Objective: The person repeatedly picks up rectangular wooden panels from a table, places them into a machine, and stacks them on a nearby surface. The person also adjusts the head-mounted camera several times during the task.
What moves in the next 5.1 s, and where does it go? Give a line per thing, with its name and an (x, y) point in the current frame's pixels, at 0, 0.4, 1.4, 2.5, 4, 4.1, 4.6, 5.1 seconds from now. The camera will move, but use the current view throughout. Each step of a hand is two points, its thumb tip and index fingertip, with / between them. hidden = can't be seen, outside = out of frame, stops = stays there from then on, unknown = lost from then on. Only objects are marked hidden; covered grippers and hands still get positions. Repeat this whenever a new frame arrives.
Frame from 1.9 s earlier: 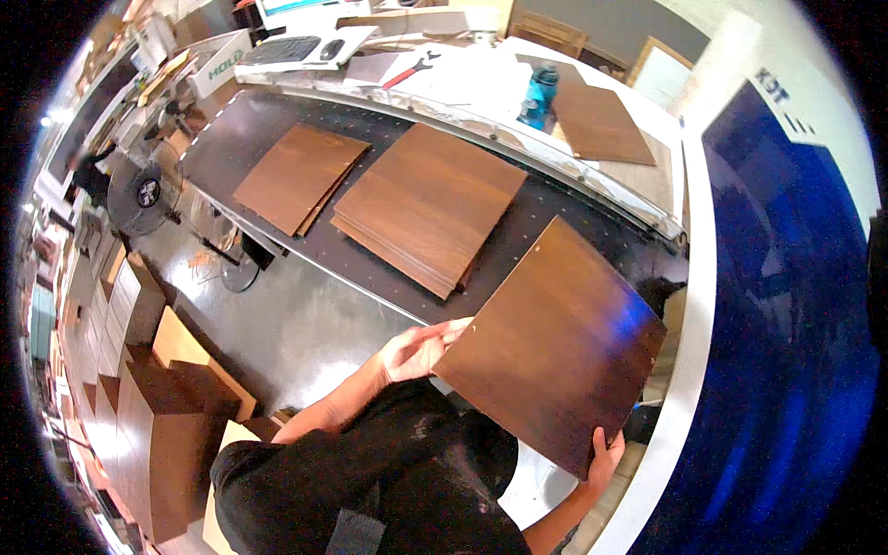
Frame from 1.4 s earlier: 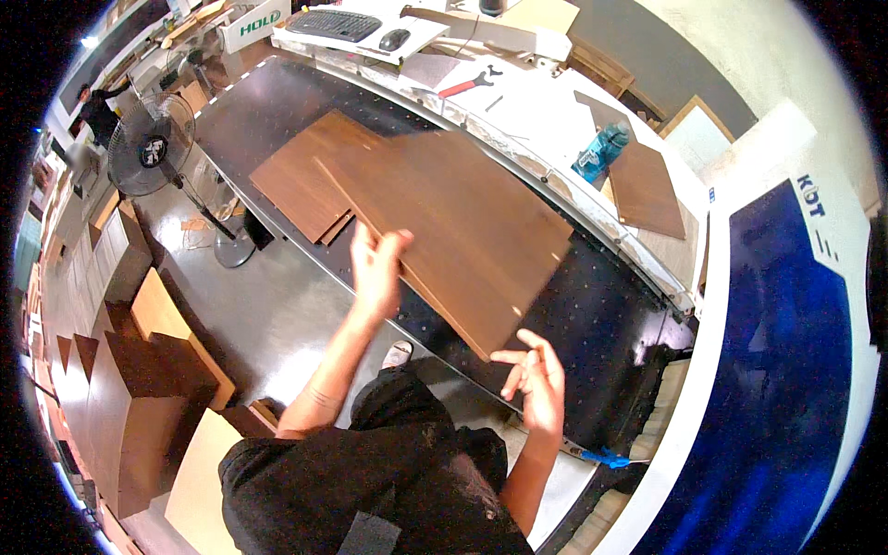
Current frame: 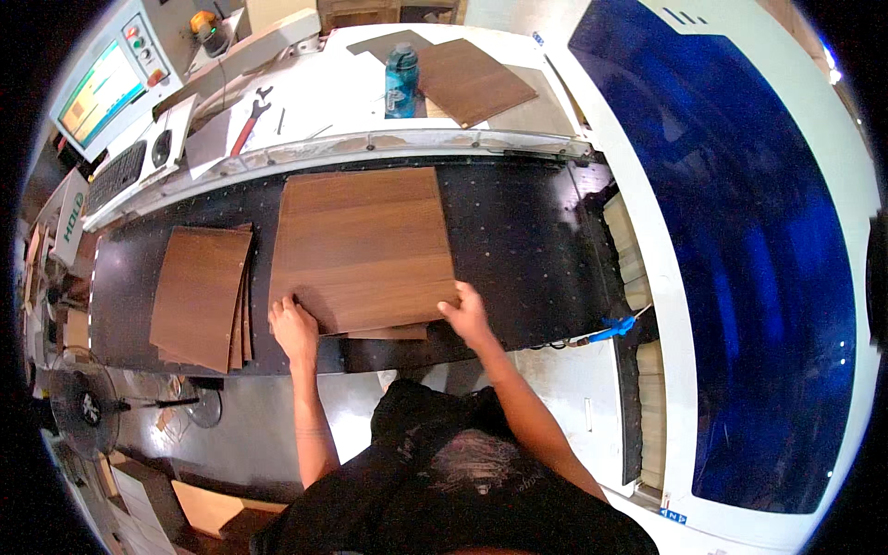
brown wooden panel: (364, 250) (505, 275) (551, 205) (556, 214) (564, 195) (564, 198) stops
left hand: (297, 306)/(289, 298) (402, 344)/(403, 325) (533, 255)/(532, 237) (510, 271)/(500, 246) (543, 257)/(529, 241) (542, 257)/(529, 240) (542, 253)/(528, 230) (525, 251)/(522, 232)
right hand: (436, 302)/(447, 282) (588, 310)/(584, 305) (540, 275)/(561, 265) (541, 283)/(561, 268) (565, 270)/(578, 256) (566, 270)/(578, 257) (540, 303)/(544, 288) (569, 465)/(572, 458)

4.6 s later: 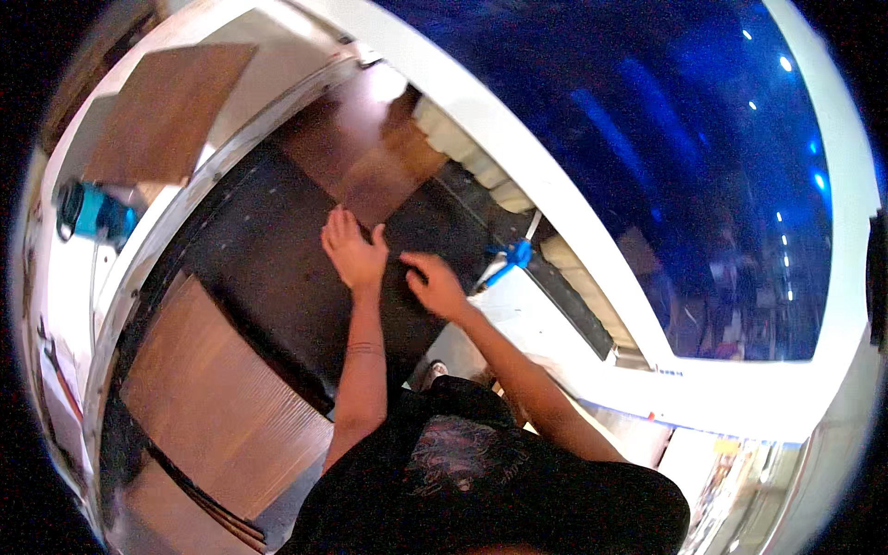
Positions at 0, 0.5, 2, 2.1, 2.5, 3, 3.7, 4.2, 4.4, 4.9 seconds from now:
left hand: (376, 223)/(344, 210) (356, 230)/(340, 210) (450, 440)/(447, 433) (510, 471)/(514, 455) (499, 493)/(514, 480) outside unknown
right hand: (410, 278)/(405, 258) (544, 384)/(542, 373) (605, 384)/(600, 379) (589, 376)/(583, 371) (530, 425)/(522, 429) (490, 457)/(481, 437) (552, 465)/(539, 443) (518, 516)/(521, 510) (464, 534)/(449, 541) (459, 532)/(456, 530)

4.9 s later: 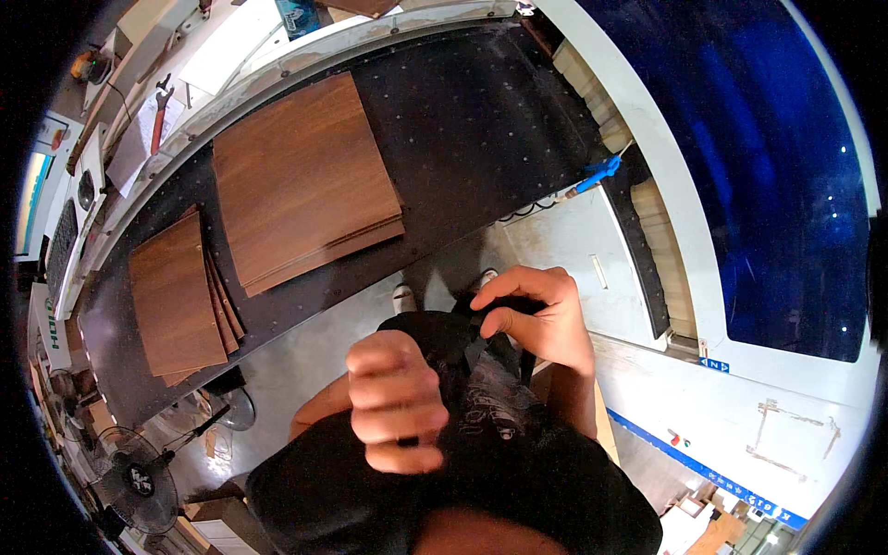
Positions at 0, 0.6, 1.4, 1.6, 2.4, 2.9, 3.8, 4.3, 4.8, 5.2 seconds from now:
left hand: (418, 461)/(429, 457) (386, 495)/(403, 446) (347, 490)/(361, 445) (215, 502)/(199, 439) (592, 129)/(632, 152) (470, 309)/(461, 292) (543, 287)/(516, 302) (522, 219)/(499, 230) (601, 255)/(574, 221) (465, 335)/(453, 347)
right hand: (479, 326)/(480, 304) (442, 387)/(439, 344) (514, 376)/(531, 328) (643, 304)/(614, 284) (489, 252)/(480, 270) (510, 247)/(499, 264) (545, 325)/(539, 330) (618, 347)/(600, 346) (493, 275)/(494, 293) (516, 285)/(498, 293)

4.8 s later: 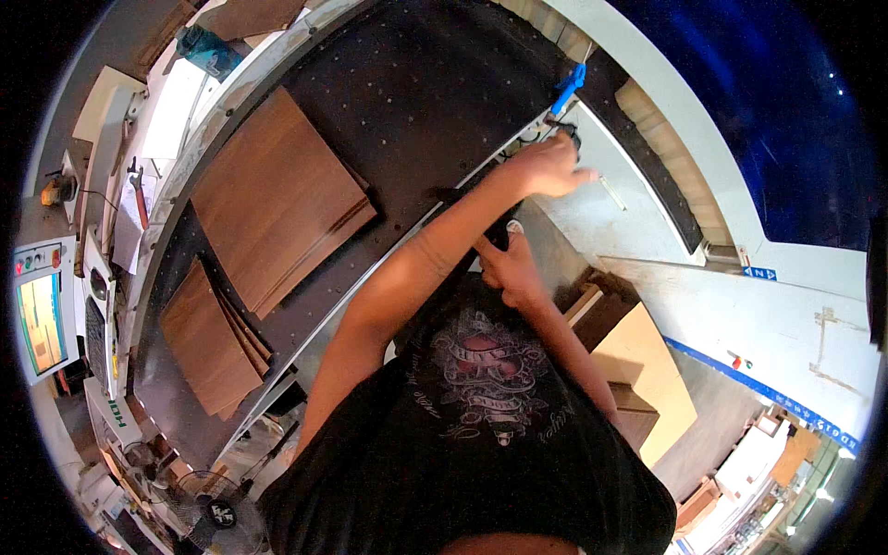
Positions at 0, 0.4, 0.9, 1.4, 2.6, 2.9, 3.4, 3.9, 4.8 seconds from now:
left hand: (591, 175)/(553, 147) (463, 300)/(457, 314) (539, 288)/(544, 304) (503, 250)/(512, 262) (553, 238)/(547, 252) (515, 241)/(497, 260) (466, 295)/(465, 291) (538, 227)/(533, 220) (513, 161)/(527, 178)
right hand: (474, 230)/(483, 248) (506, 233)/(491, 246) (561, 201)/(541, 226) (515, 286)/(524, 278) (485, 274)/(475, 256) (493, 264)/(503, 279) (504, 240)/(507, 249) (513, 180)/(526, 202) (535, 161)/(530, 157)

